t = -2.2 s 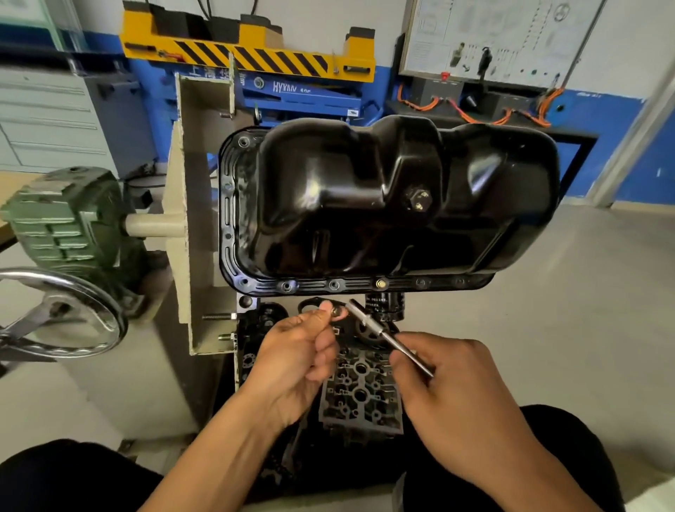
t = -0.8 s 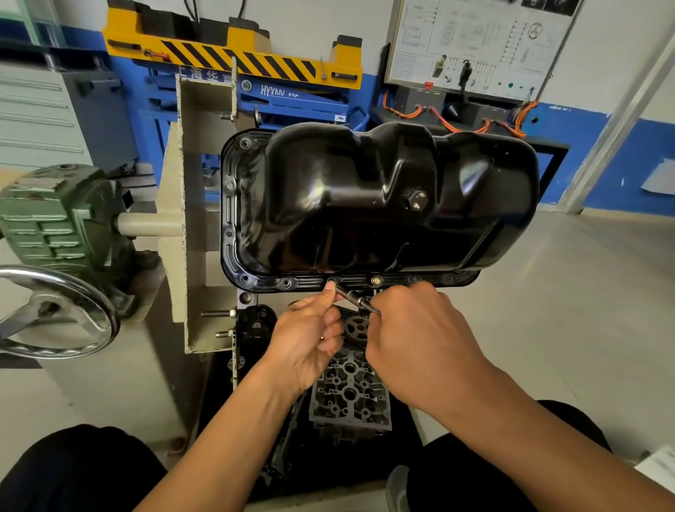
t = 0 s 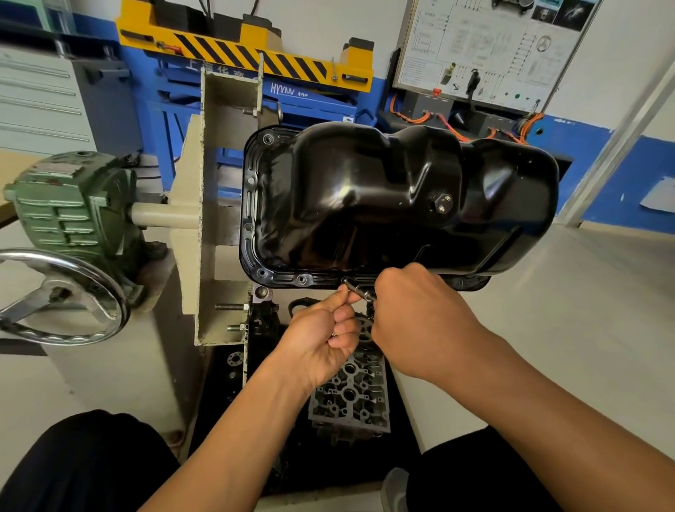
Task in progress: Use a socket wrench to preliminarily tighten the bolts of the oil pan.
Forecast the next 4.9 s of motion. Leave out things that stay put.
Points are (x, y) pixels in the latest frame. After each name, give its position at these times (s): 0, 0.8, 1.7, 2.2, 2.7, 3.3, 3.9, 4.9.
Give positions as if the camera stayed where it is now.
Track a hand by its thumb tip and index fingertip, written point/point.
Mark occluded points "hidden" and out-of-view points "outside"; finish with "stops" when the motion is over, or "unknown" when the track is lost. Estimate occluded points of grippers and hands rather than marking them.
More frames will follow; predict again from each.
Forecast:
chrome socket with extension bar: (366, 296) (380, 303) (381, 288) (385, 295) (444, 310) (424, 331) (461, 335) (491, 323)
handful of small bolts: hidden hidden hidden hidden (363, 338) (370, 352) (372, 352) (417, 330)
left hand: (346, 289)/(356, 299) (350, 279)/(364, 285) (357, 276)/(365, 299) (356, 277)/(368, 294) (365, 296)/(379, 334) (378, 334)/(387, 338) (387, 313)/(404, 321) (426, 289)/(428, 318)
right hand: (377, 307)/(389, 309) (404, 330)/(407, 326) (383, 315)/(391, 297) (383, 314)/(415, 315) (510, 308)/(500, 316) (476, 332)/(463, 335) (529, 328)/(502, 335) (539, 337)/(523, 338)

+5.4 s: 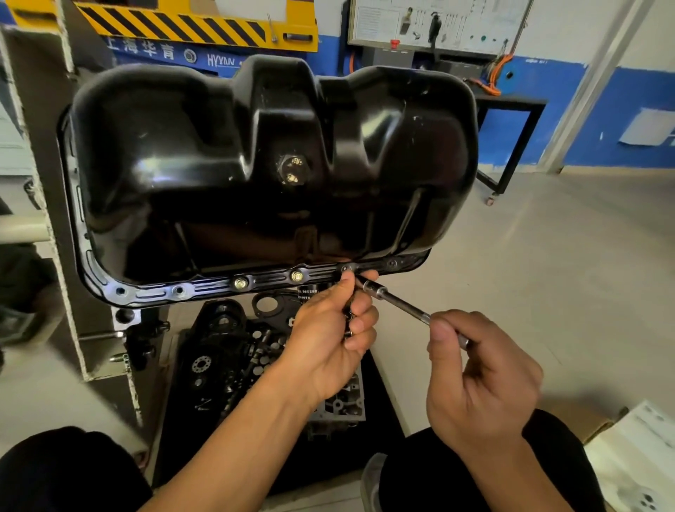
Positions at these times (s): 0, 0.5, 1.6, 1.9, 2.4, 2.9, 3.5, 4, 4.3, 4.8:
chrome socket with extension bar: (403, 305) (391, 297) (372, 278) (368, 276) (374, 282) (443, 341) (450, 379) (466, 402) (453, 371) (446, 295)
handful of small bolts: (347, 323) hidden (349, 321) (350, 319) (353, 321) (393, 360) (396, 375) (397, 374) hidden hidden
left hand: (352, 274)/(376, 279) (350, 269)/(372, 274) (353, 266)/(359, 282) (351, 268)/(355, 281) (353, 270)/(361, 282) (391, 300)/(425, 339) (405, 312)/(451, 345) (409, 315)/(453, 343) (413, 310)/(441, 334) (413, 272)/(437, 273)
right hand: (447, 314)/(425, 320) (421, 306)/(409, 308) (375, 268)/(421, 324) (376, 274)/(419, 312) (370, 271)/(429, 327) (444, 349)/(449, 383) (454, 383)/(488, 428) (454, 383)/(439, 406) (456, 389)/(456, 409) (462, 300)/(461, 325)

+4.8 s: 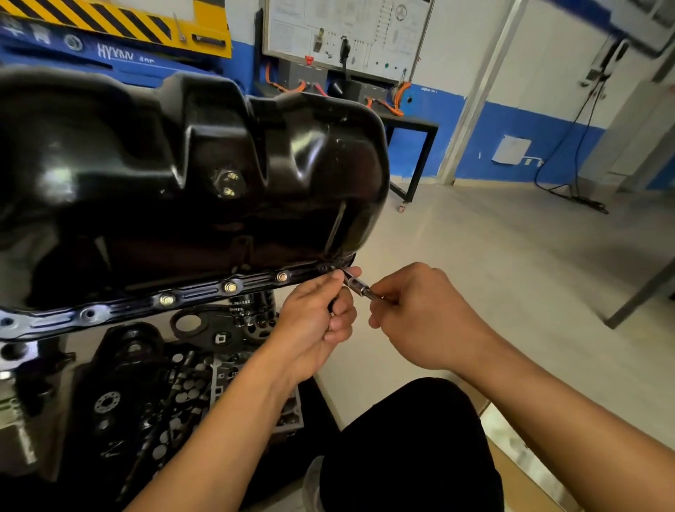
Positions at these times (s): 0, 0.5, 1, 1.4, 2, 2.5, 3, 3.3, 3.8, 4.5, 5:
chrome socket with extension bar: (369, 293) (353, 286) (352, 279) (350, 279) (340, 275) (357, 273) (354, 271) (356, 272) (368, 302) (145, 400) (79, 418)
handful of small bolts: hidden hidden hidden hidden hidden hidden hidden hidden (340, 338) (1, 477) hidden
left hand: (340, 275)/(361, 274) (334, 276)/(346, 283) (331, 271)/(325, 282) (331, 274)/(322, 292) (329, 275)/(325, 295) (329, 269)/(323, 285) (329, 268)/(323, 284) (327, 268)/(324, 281) (349, 286)/(360, 297) (33, 423)/(20, 433) (36, 347)/(82, 341)
right hand: (382, 296)/(383, 318) (361, 289)/(373, 306) (363, 277)/(374, 291) (355, 279)/(370, 291) (361, 282)/(358, 293) (367, 283)/(380, 287) (369, 279)/(365, 272) (340, 278)/(369, 272) (352, 307)/(378, 298) (157, 398)/(154, 435) (90, 418)/(78, 462)

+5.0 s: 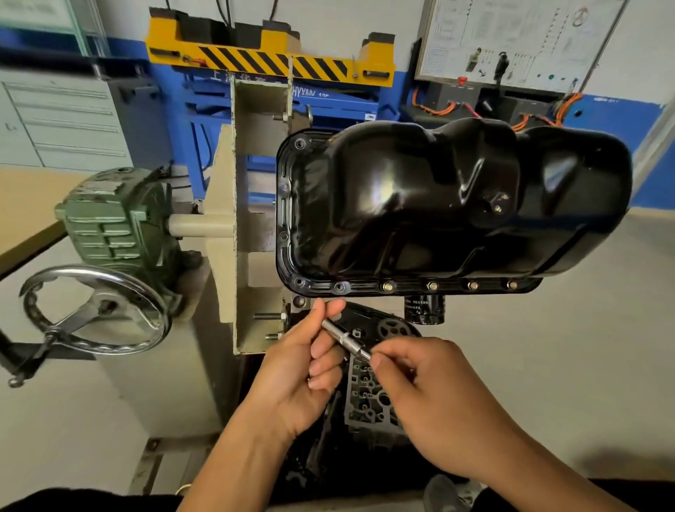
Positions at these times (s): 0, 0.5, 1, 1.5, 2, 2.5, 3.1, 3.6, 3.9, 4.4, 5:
chrome socket with extension bar: (363, 354) (367, 342) (374, 324) (364, 308) (358, 302) (359, 303) (358, 297) (354, 294) (358, 296) (357, 297) (382, 330)
left hand: (322, 301)/(345, 304) (327, 292)/(357, 286) (342, 298)/(374, 298) (343, 282)/(361, 302) (342, 283)/(343, 306) (346, 300)/(340, 327) (347, 286)/(356, 302) (340, 282)/(352, 305) (342, 285)/(343, 314) (339, 285)/(339, 315) (364, 302)/(367, 326)
right hand: (368, 355)/(364, 382) (377, 344)/(385, 382) (385, 330)/(393, 369) (365, 318)/(389, 338) (368, 309)/(387, 319) (385, 312)/(395, 329) (350, 309)/(367, 320) (351, 297)/(408, 335) (357, 334)/(362, 327) (354, 319)/(371, 320) (384, 350)/(397, 363)

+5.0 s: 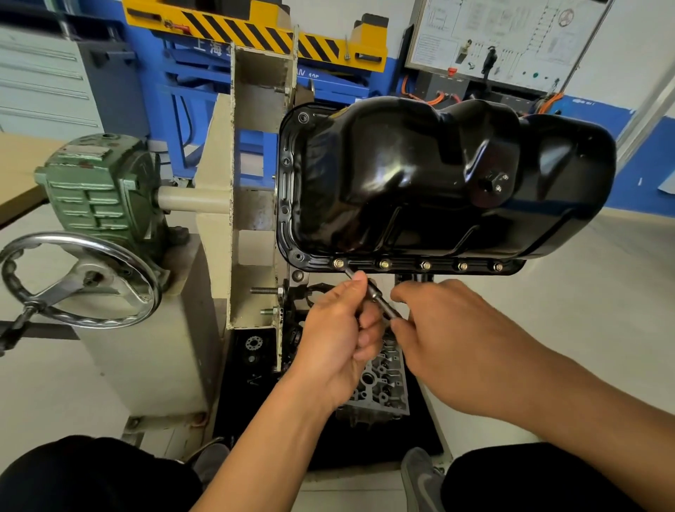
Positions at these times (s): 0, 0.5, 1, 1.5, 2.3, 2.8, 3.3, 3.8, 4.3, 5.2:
chrome socket with extension bar: (383, 302) (374, 302) (362, 317) (358, 333) (342, 328) (350, 325) (351, 317) (356, 302) (357, 318) (359, 306)
left hand: (364, 276)/(367, 300) (316, 303)/(328, 294) (316, 297)/(327, 288) (319, 291)/(337, 281) (296, 275)/(321, 287) (307, 268)/(322, 306) (304, 279)/(325, 292) (299, 267)/(312, 281) (299, 265)/(341, 290) (322, 280)/(317, 288)
right hand: (386, 320)/(399, 331) (381, 311)/(372, 334) (370, 325)/(368, 355) (369, 336)/(382, 374) (348, 350)/(355, 360) (352, 330)/(367, 361) (359, 334)/(372, 349) (370, 306)/(380, 340) (363, 319)/(375, 355) (366, 308)/(384, 344)

